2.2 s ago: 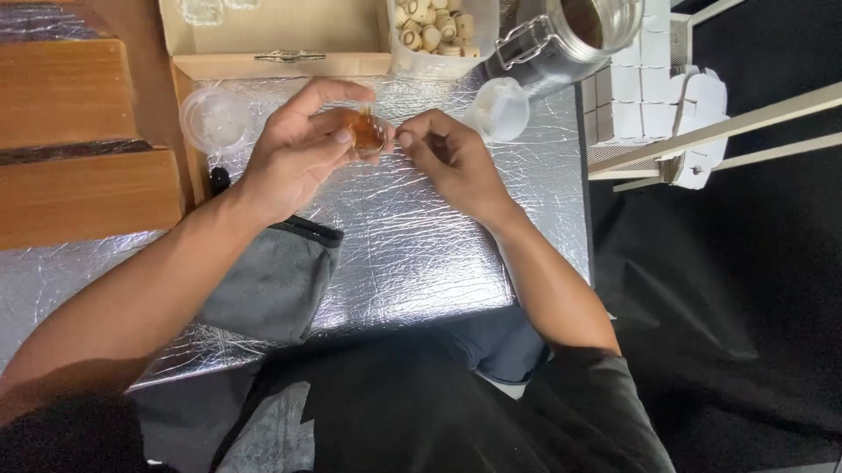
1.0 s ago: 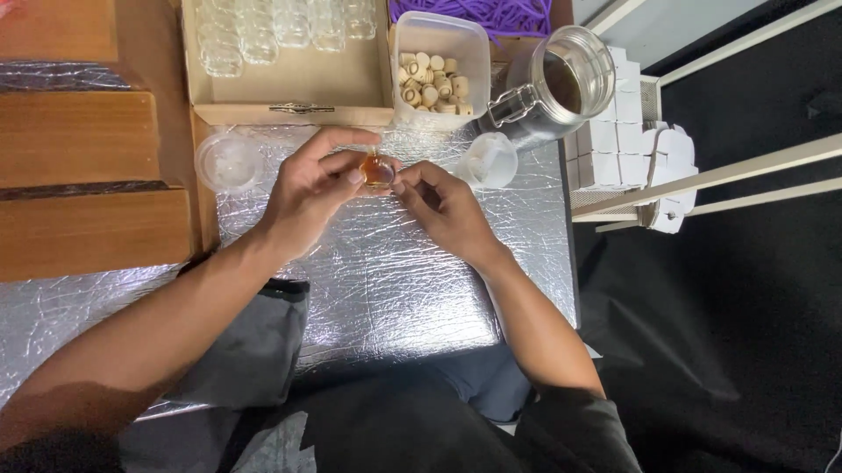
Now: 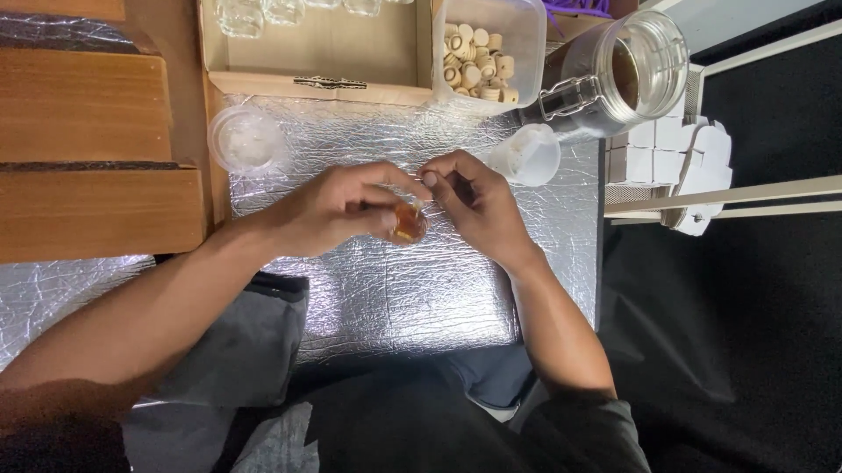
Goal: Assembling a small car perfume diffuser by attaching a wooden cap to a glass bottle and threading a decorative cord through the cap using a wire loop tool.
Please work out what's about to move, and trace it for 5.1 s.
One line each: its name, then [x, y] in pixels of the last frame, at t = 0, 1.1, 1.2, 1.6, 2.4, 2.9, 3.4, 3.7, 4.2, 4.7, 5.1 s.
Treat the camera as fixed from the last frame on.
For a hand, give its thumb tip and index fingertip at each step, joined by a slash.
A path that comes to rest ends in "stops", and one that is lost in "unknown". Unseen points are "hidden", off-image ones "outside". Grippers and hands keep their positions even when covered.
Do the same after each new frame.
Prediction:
small glass bottle of amber perfume: [407, 223] [405, 189] [406, 195] [398, 172] [411, 257] [410, 233] [409, 224] [408, 258] [410, 257] [412, 247] [410, 268]
small ribbed wooden cap: hidden hidden hidden hidden hidden hidden hidden hidden [484, 43] [465, 153] [434, 162]
left hand: [397, 221]/[429, 198] [391, 192]/[416, 158] [395, 199]/[420, 167] [386, 179]/[406, 140] [403, 254]/[437, 231] [401, 232]/[431, 205] [393, 226]/[422, 192] [398, 261]/[432, 240] [399, 259]/[434, 241] [402, 245]/[436, 221] [406, 270]/[439, 256]
right hand: [429, 176]/[420, 177] [429, 177]/[418, 177] [428, 177]/[417, 177] [428, 177]/[419, 177] [439, 179]/[428, 176] [518, 107]/[515, 103] [472, 61]/[477, 24] [463, 49]/[458, 34] [479, 66]/[494, 36] [458, 170]/[464, 139] [429, 172]/[426, 147]

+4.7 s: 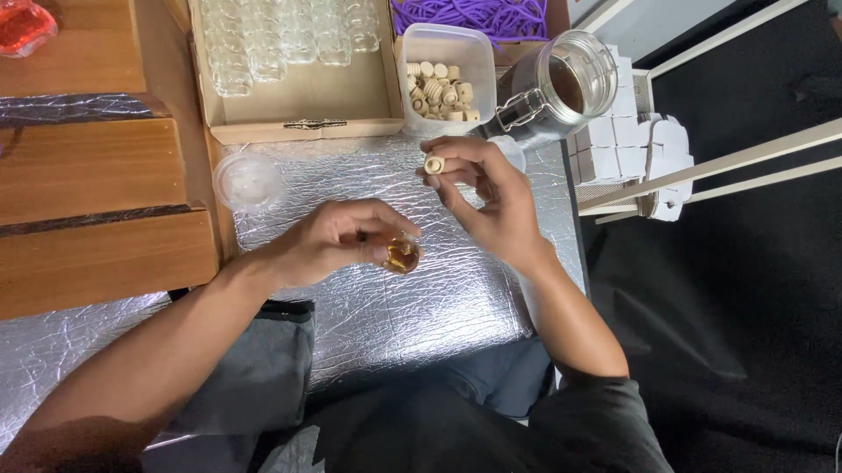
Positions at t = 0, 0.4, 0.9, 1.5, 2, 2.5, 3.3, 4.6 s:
small glass bottle of amber perfume: [401, 254] [401, 271] [397, 242] [398, 263] [398, 269] [397, 283] stops
small ribbed wooden cap: [434, 164] [411, 178] [428, 177] [431, 175] [431, 173] [436, 175] [425, 181] [414, 186]
left hand: [391, 253]/[420, 228] [398, 273]/[425, 257] [383, 242]/[407, 222] [387, 262]/[412, 242] [390, 268]/[415, 252] [387, 280]/[415, 267] [387, 285]/[414, 273] [390, 288]/[413, 279]
right hand: [430, 180]/[431, 152] [408, 188]/[402, 167] [427, 188]/[427, 166] [435, 186]/[432, 155] [437, 182]/[430, 154] [430, 192]/[433, 158] [425, 187]/[408, 166] [411, 194]/[402, 173]

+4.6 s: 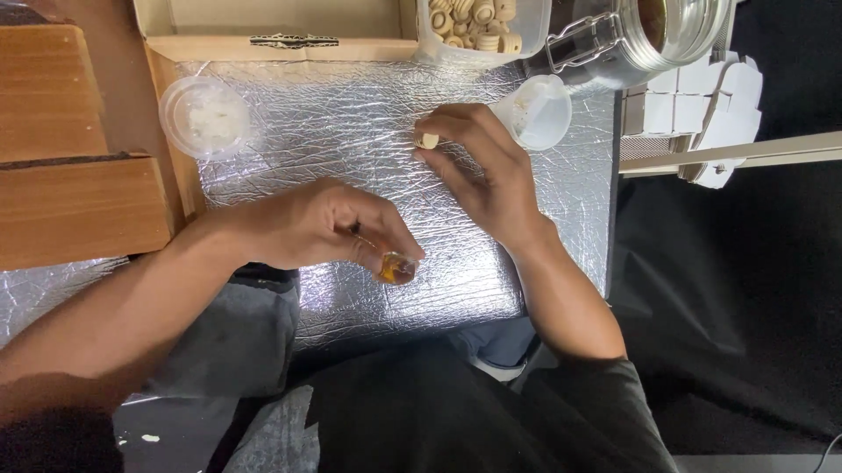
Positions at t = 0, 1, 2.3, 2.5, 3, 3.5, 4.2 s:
small glass bottle of amber perfume: [396, 268] [403, 236] [392, 286] [398, 219] [391, 190] [389, 186] [395, 273]
left hand: [387, 268]/[416, 258] [389, 237]/[410, 222] [379, 286]/[416, 275] [381, 227]/[402, 192] [371, 197]/[390, 156] [371, 193]/[390, 152] [381, 273]/[417, 257]
right hand: [422, 147]/[413, 121] [424, 144]/[422, 106] [414, 151]/[416, 139] [410, 154]/[414, 115] stops

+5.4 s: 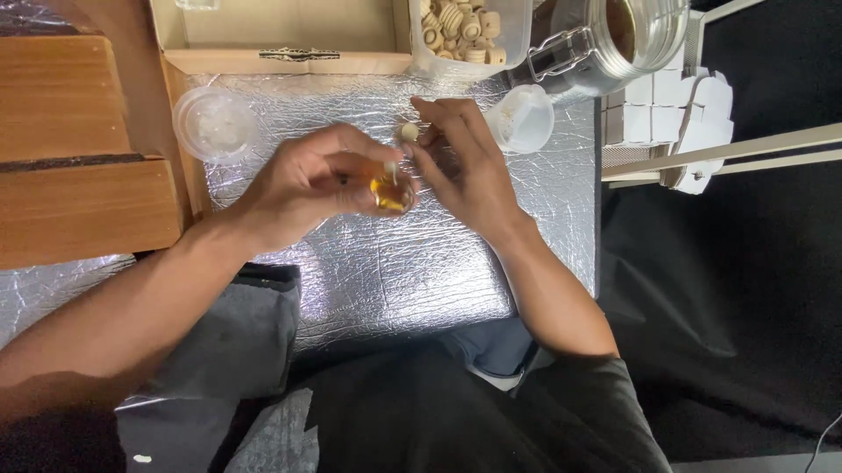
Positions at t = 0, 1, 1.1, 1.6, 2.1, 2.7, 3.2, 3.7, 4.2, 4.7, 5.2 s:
small glass bottle of amber perfume: [391, 192] [389, 192] [395, 259] [394, 236] [390, 203] [378, 163] [388, 194] [389, 264] [387, 288] [389, 280] [391, 266]
purple cord: hidden hidden hidden hidden outside [475, 55] [449, 184] [436, 209] [441, 238] [443, 255] [443, 255]
left hand: [376, 203]/[393, 164] [375, 204]/[399, 163] [383, 259]/[416, 236] [379, 239]/[411, 208] [373, 206]/[397, 169] [365, 174]/[388, 123] [373, 199]/[402, 163] [383, 262]/[419, 242] [383, 286]/[418, 276] [383, 272]/[417, 259] [382, 262]/[418, 241]
right hand: [409, 150]/[414, 103] outside outside outside outside [447, 189]/[420, 184] [439, 318]/[425, 327] [427, 190]/[416, 161] [423, 191]/[407, 183] [432, 190]/[408, 183] [449, 158]/[436, 150]

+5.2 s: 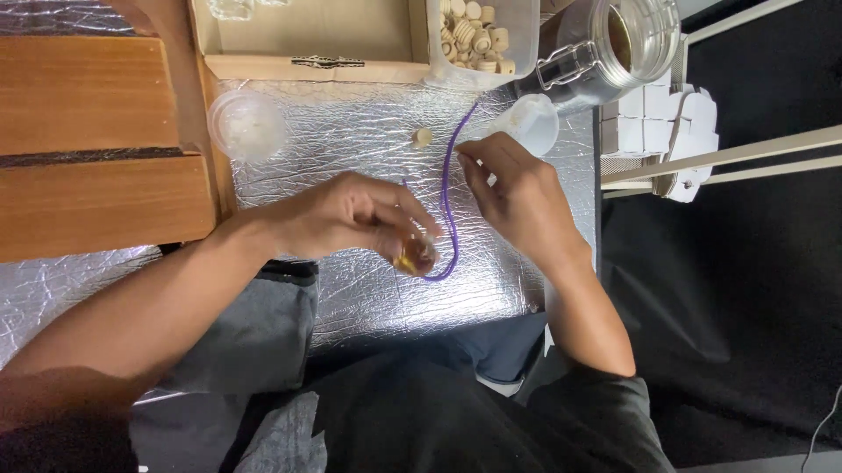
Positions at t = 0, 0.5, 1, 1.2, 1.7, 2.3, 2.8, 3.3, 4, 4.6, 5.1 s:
small glass bottle of amber perfume: [414, 256] [419, 233] [422, 251] [421, 199] [414, 174] [401, 144] [376, 122] [387, 130] [382, 120] stops
small ribbed wooden cap: [422, 137] [422, 137] [422, 137] [422, 137] [422, 137] [422, 137] [422, 137] [424, 137] [413, 166] [404, 166] [400, 159]
purple cord: [455, 252] [456, 256] [455, 264] [446, 277] [443, 282] stops
left hand: [406, 252]/[440, 233] [412, 229]/[443, 205] [411, 248]/[441, 233] [401, 205]/[423, 172] [401, 178]/[419, 141] [392, 149]/[398, 115] [357, 139]/[388, 109] [370, 140]/[397, 130] [414, 186]/[411, 149] [407, 181]/[407, 155] [403, 172]/[402, 147]
right hand: [466, 157]/[454, 150] [455, 131]/[444, 114] [451, 162]/[453, 144] [455, 175]/[452, 162] [437, 169]/[444, 151] [437, 165]/[443, 150] [438, 167]/[444, 151] [422, 164]/[425, 123] [426, 182]/[419, 155] [431, 154]/[440, 134] [444, 155]/[441, 138]

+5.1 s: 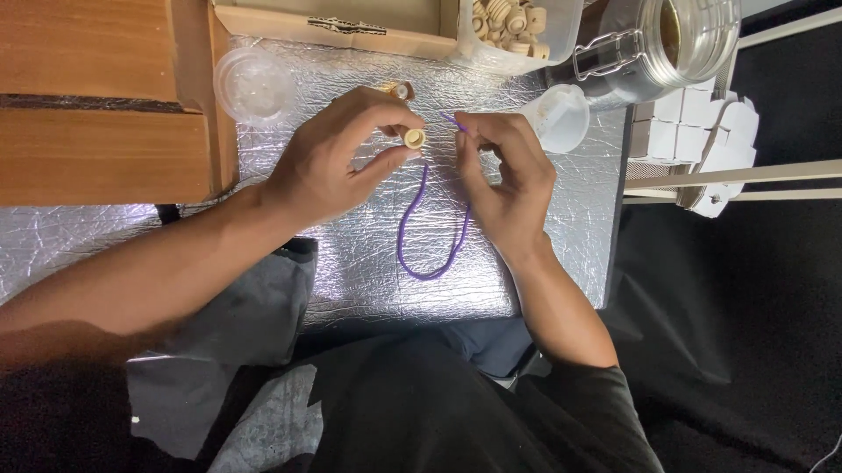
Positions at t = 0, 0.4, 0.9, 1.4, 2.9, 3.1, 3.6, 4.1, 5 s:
left hand: [415, 152]/[417, 124] [415, 159]/[422, 126] [411, 157]/[421, 126] [417, 162]/[410, 138] [403, 135]/[410, 123] [407, 144]/[424, 120] [414, 156]/[426, 132] [412, 163]/[422, 138] [411, 145]/[434, 133]
right hand: [461, 138]/[460, 119] [449, 157]/[449, 144] [441, 165]/[437, 150] [437, 161]/[439, 153] [447, 165]/[449, 159] [450, 160]/[453, 155] [436, 168]/[443, 164] [429, 169]/[433, 163] [441, 162]/[438, 166]

